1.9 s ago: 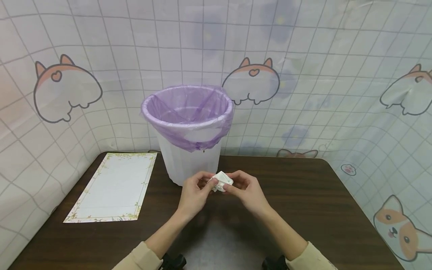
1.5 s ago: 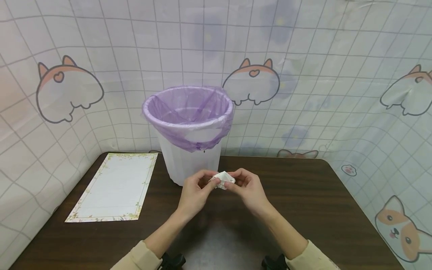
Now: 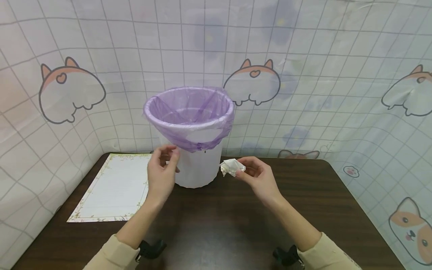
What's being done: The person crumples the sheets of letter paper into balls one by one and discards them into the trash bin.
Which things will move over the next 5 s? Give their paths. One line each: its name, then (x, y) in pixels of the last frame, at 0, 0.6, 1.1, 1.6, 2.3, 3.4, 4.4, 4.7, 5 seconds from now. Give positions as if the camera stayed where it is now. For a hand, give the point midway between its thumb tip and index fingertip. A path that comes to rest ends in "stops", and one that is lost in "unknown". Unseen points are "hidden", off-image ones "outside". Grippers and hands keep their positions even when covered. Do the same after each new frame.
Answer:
crumpled white paper ball: (232, 167) (243, 153) (248, 133) (238, 105) hidden hidden hidden hidden hidden
white letter paper with floral border: (118, 187) (118, 187) (118, 187) (118, 187) (118, 187) (118, 187) (131, 196) (134, 208) (138, 211)
left hand: (180, 148) (150, 113) (154, 115) (154, 115) (154, 115) (147, 165) (140, 192) (143, 197) (142, 197)
right hand: (235, 167) (245, 153) (251, 134) (241, 107) (221, 101) (244, 146) (244, 169) (242, 174) (239, 178)

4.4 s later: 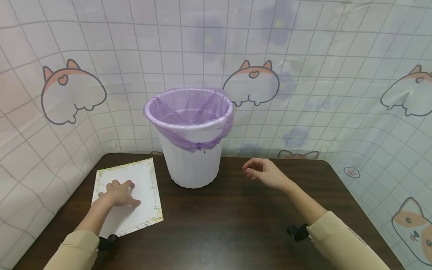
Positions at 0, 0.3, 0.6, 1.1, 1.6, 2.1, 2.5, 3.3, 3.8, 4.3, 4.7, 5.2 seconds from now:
white letter paper with floral border: (131, 195) (133, 206) (138, 209) (151, 221) (172, 226) (187, 232) (202, 234) (208, 234) (208, 232) (208, 231) (211, 227) (215, 223)
left hand: (140, 192) (144, 197) (142, 197) (154, 205) (163, 214) (180, 220) (185, 225) (190, 224) (190, 223) (190, 223) (189, 219) (181, 202)
right hand: (243, 169) (241, 174) (239, 178) (236, 185) (231, 193) (232, 196) (235, 199) (240, 203) (242, 193) (241, 200) (243, 202) (247, 199)

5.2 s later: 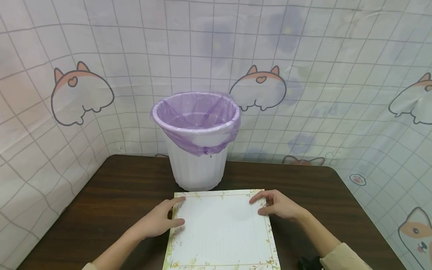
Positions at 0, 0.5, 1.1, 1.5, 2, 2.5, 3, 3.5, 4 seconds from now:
left hand: (186, 206) (182, 205) (180, 205) (182, 206) (185, 207) (189, 206) (189, 202) (199, 207) (207, 211)
right hand: (252, 205) (255, 202) (262, 189) (260, 204) (250, 201) (236, 207) (227, 212) (225, 211) (223, 210)

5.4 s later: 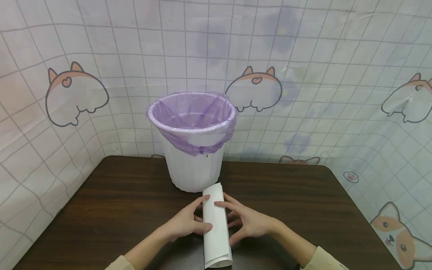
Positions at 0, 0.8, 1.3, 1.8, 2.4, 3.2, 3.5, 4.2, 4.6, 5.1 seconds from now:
white letter paper with floral border: (216, 224) (218, 220) (219, 216) (219, 210) (219, 204) (220, 193) (219, 195) (215, 197) stops
left hand: (211, 207) (212, 200) (214, 199) (215, 196) (215, 193) (215, 195) (216, 195) (218, 190) (218, 193) (217, 188)
right hand: (221, 218) (224, 214) (222, 216) (219, 212) (227, 208) (229, 196) (224, 188) (220, 196) (220, 200) (218, 200)

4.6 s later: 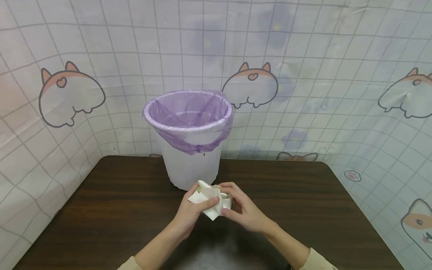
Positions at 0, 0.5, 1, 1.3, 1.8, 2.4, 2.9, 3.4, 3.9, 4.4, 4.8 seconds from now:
white letter paper with floral border: (211, 199) (213, 196) (214, 192) (218, 190) (217, 189) (212, 189) (212, 194) (212, 200) (214, 193) stops
left hand: (216, 191) (214, 187) (214, 187) (215, 191) (215, 189) (207, 185) (207, 188) (210, 194) (206, 186) (209, 189) (212, 191)
right hand: (217, 198) (216, 198) (219, 196) (224, 193) (224, 191) (217, 192) (218, 200) (219, 204) (220, 200) (217, 200) (216, 200)

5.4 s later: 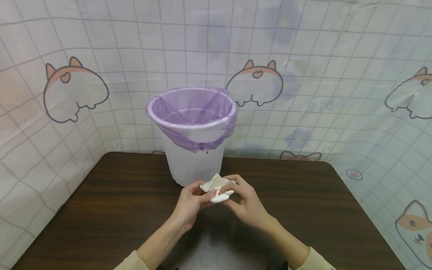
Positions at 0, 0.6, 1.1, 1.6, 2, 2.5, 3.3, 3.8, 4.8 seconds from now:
white letter paper with floral border: (217, 188) (223, 186) (223, 181) (221, 177) (219, 174) (217, 172) (216, 175) (219, 177) (224, 184)
left hand: (216, 189) (217, 184) (222, 183) (217, 178) (216, 174) (215, 173) (215, 176) (217, 179) (218, 187)
right hand: (219, 196) (224, 181) (225, 178) (223, 174) (220, 173) (219, 170) (220, 173) (219, 177) (224, 182)

